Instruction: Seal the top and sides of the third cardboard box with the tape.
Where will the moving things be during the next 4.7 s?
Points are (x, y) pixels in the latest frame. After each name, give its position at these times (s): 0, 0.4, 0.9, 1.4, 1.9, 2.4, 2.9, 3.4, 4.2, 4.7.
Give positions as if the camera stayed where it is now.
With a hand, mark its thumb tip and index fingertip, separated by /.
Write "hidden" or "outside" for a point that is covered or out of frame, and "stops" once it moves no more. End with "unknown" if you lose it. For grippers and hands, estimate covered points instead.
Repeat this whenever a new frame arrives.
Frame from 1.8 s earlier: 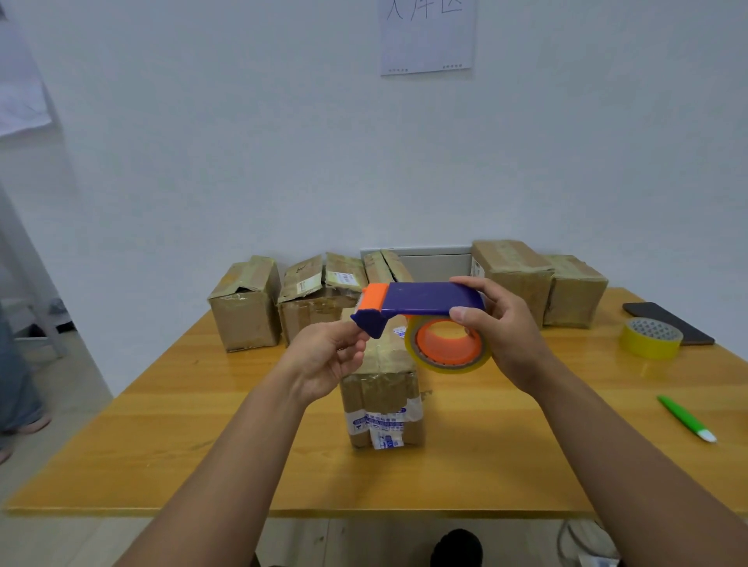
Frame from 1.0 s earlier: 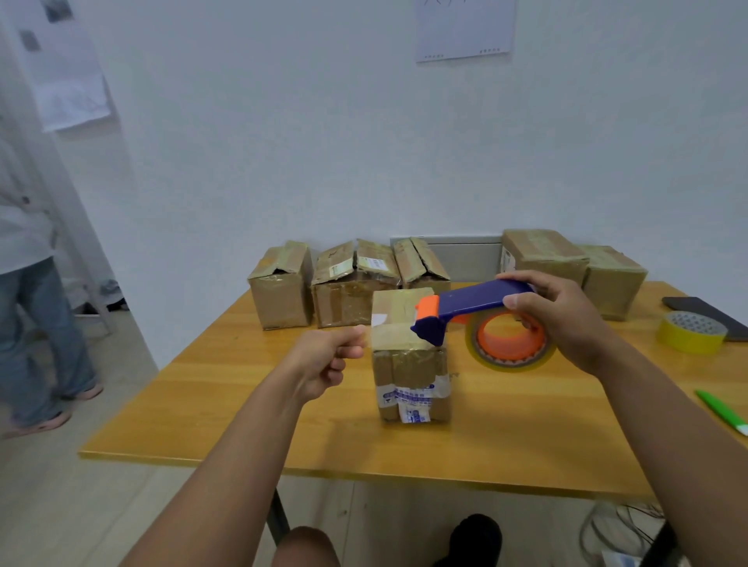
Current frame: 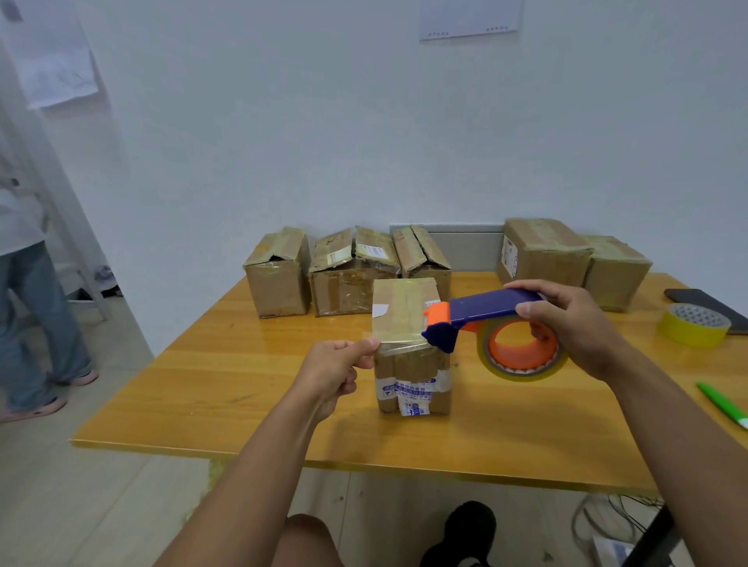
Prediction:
purple and orange tape dispenser: (503, 327) (503, 328) (490, 329) (493, 334) (527, 352) (526, 317) (459, 276) (417, 271) stops
small cardboard box with blue-printed white tape: (410, 347) (410, 347) (403, 344) (400, 340) (402, 339) (400, 331) stops
left hand: (378, 342)/(373, 354) (376, 337)/(362, 362) (392, 354)/(389, 329) (408, 362)/(403, 335) (400, 365)/(414, 333) (430, 335)/(419, 338) (435, 341)/(415, 338) (435, 337)/(422, 332) (426, 344)/(415, 326) (389, 339)/(384, 318)
right hand: (517, 305)/(502, 287) (516, 308)/(504, 289) (506, 309)/(497, 291) (511, 320)/(502, 295) (517, 313)/(535, 339) (534, 297)/(545, 287) (472, 257)/(484, 243) (430, 253)/(443, 240) stops

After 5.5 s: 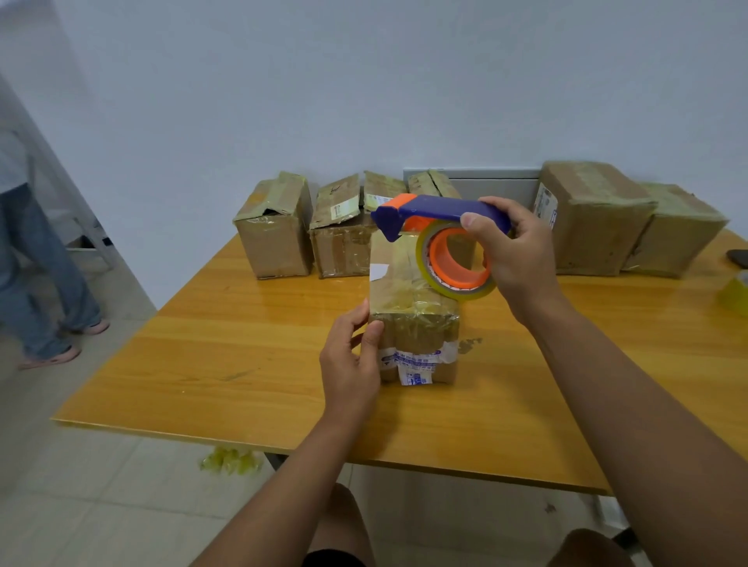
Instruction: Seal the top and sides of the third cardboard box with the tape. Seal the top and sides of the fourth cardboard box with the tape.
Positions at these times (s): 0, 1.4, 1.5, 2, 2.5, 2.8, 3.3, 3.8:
purple and orange tape dispenser: (444, 238) (480, 235) (514, 233) (678, 259) (649, 309) (636, 297) (628, 301) (624, 310)
small cardboard box with blue-printed white tape: (414, 312) (422, 311) (432, 312) (548, 311) (538, 251) (534, 222) (524, 199) (524, 199)
long narrow cardboard box with barcode label: (435, 189) (435, 189) (435, 189) (435, 189) (435, 189) (435, 189) (435, 189) (499, 246)
left hand: (375, 322)/(369, 303) (428, 341)/(408, 296) (438, 346)/(414, 302) (551, 340)/(532, 299) (545, 266)/(533, 238) (539, 242)/(534, 204) (526, 232)/(499, 179) (502, 284)/(493, 240)
right hand: (470, 214)/(477, 198) (507, 212)/(520, 200) (547, 211)/(559, 202) (730, 249)/(737, 240) (659, 306)/(700, 298) (636, 308)/(668, 291) (627, 311)/(657, 294) (631, 312)/(659, 298)

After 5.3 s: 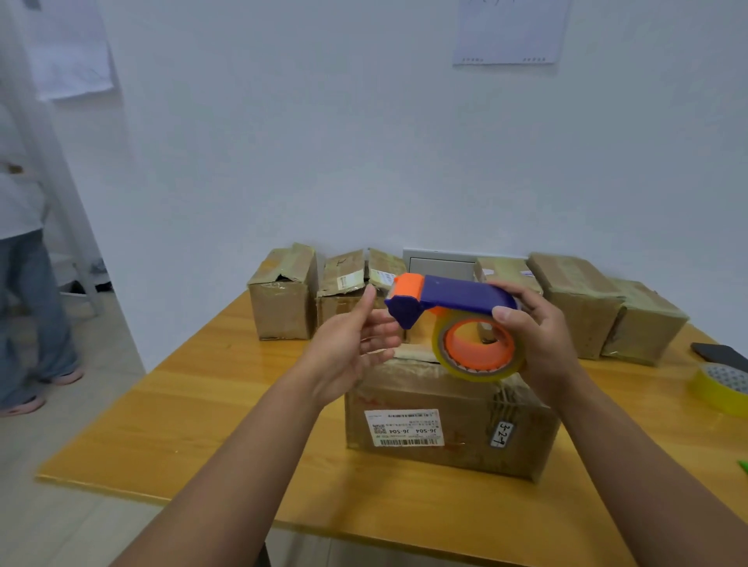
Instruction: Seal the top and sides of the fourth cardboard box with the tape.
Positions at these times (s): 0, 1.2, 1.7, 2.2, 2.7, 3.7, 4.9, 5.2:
purple and orange tape dispenser: (463, 323) (470, 327) (472, 336) (476, 342) (477, 348) (478, 349) (513, 344) (501, 344)
long narrow cardboard box with barcode label: (451, 412) (451, 412) (451, 412) (451, 412) (451, 412) (455, 414) (436, 398) (430, 394)
left hand: (375, 291)/(396, 320) (350, 327)/(353, 339) (346, 342)/(338, 353) (351, 352)/(345, 360) (350, 358)/(346, 371) (395, 357)/(373, 333) (391, 394)/(394, 339) (411, 391)/(402, 334)
right hand: (495, 311)/(486, 282) (492, 317)/(475, 283) (483, 316)/(471, 292) (483, 317)/(470, 298) (481, 321)/(470, 305) (480, 322)/(469, 307) (520, 320)/(507, 298) (502, 317)/(500, 298)

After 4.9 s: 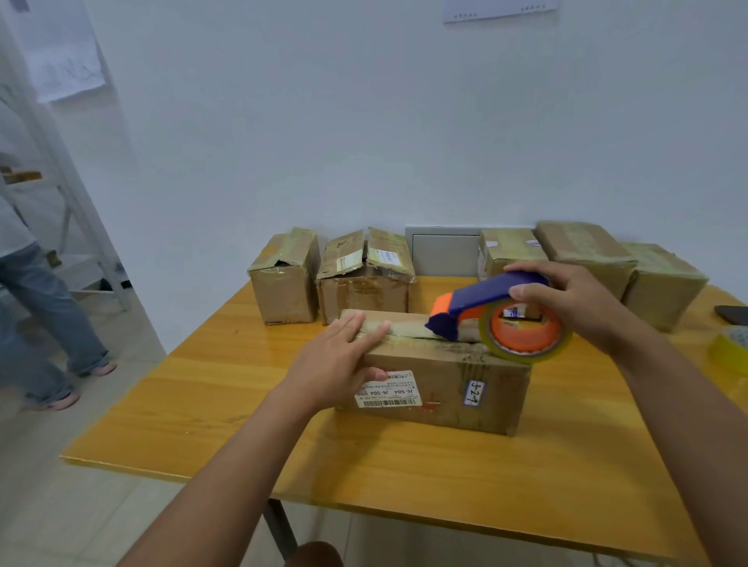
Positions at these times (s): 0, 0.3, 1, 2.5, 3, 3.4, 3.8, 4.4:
purple and orange tape dispenser: (506, 316) (495, 316) (510, 313) (554, 340) (557, 350) (591, 367) (586, 386) (585, 331)
long narrow cardboard box with barcode label: (430, 373) (423, 370) (422, 369) (383, 356) (384, 354) (387, 354) (386, 355) (381, 355)
left hand: (386, 371)/(388, 317) (405, 368)/(396, 311) (425, 372)/(409, 318) (465, 366)/(447, 322) (488, 359)/(474, 311) (489, 364)/(476, 314) (487, 366)/(477, 318) (482, 365)/(482, 339)
right hand: (512, 290)/(501, 269) (494, 288)/(493, 269) (513, 288)/(499, 268) (572, 324)/(562, 298) (584, 341)/(568, 312) (597, 352)/(582, 326) (564, 360)/(573, 350) (595, 307)/(601, 293)

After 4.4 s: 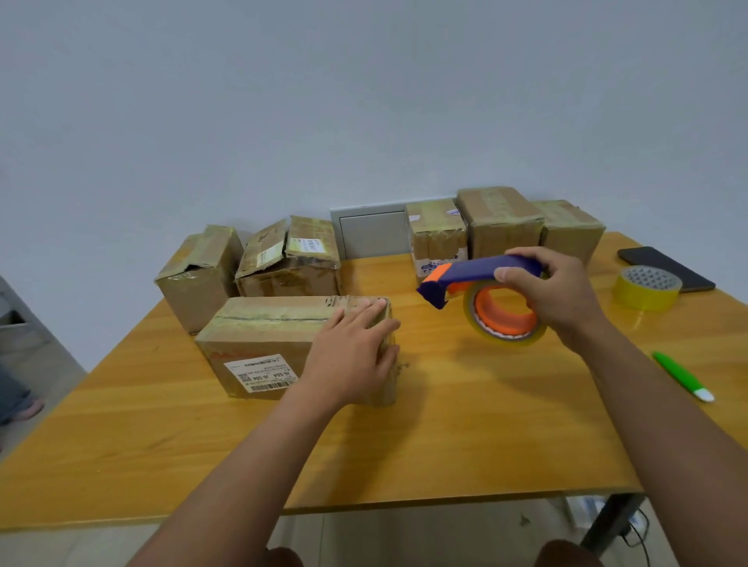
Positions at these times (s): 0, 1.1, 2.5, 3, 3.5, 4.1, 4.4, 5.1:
purple and orange tape dispenser: (491, 293) (451, 285) (341, 288) (356, 285) (374, 260) (393, 269) (410, 275) (406, 298)
long narrow cardboard box with barcode label: (299, 350) (291, 350) (361, 352) (362, 350) (319, 339) (369, 335) stops
left hand: (401, 342)/(402, 316) (391, 324)/(376, 288) (312, 359)/(275, 305) (310, 364)/(292, 312) (287, 370)/(295, 329) (373, 346)/(369, 333) (303, 276)/(339, 294) (338, 312)/(342, 305)
right hand: (496, 269)/(501, 254) (462, 264)/(475, 244) (349, 262)/(356, 241) (371, 259)/(371, 245) (396, 236)/(396, 222) (416, 244)/(416, 226) (436, 253)/(428, 231) (431, 283)/(417, 249)

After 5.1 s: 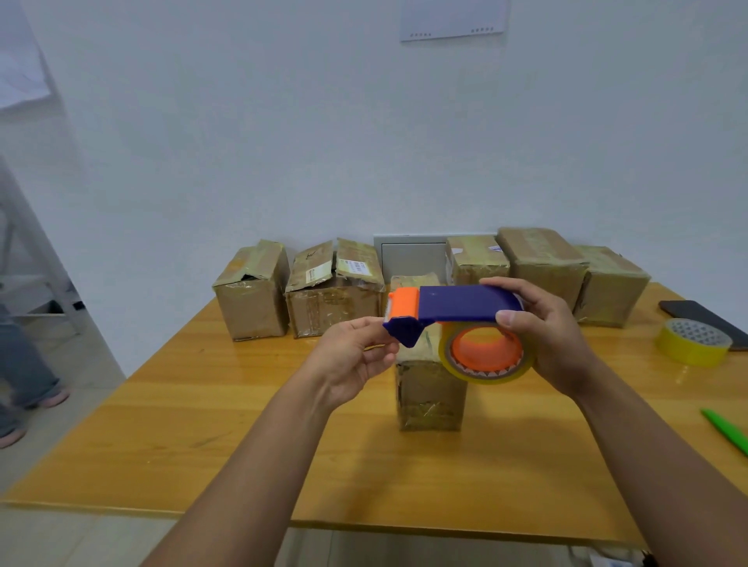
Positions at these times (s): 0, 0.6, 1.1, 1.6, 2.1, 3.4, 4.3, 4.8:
purple and orange tape dispenser: (470, 327) (526, 339) (535, 352) (531, 361) (505, 364) (537, 369) (511, 319) (428, 294)
long narrow cardboard box with barcode label: (428, 360) (428, 360) (428, 360) (428, 360) (409, 352) (416, 348) (414, 346) (410, 350)
left hand: (399, 334)/(403, 328) (379, 339)/(381, 343) (397, 354)/(396, 366) (394, 351)/(372, 364) (389, 367)/(388, 346) (441, 389)/(437, 348) (443, 357)/(432, 343) (434, 369)/(424, 352)
right hand: (499, 315)/(481, 282) (545, 334)/(533, 291) (553, 345)/(532, 307) (546, 356)/(532, 319) (523, 360)/(511, 322) (518, 352)/(513, 335) (521, 306)/(538, 289) (433, 276)/(457, 257)

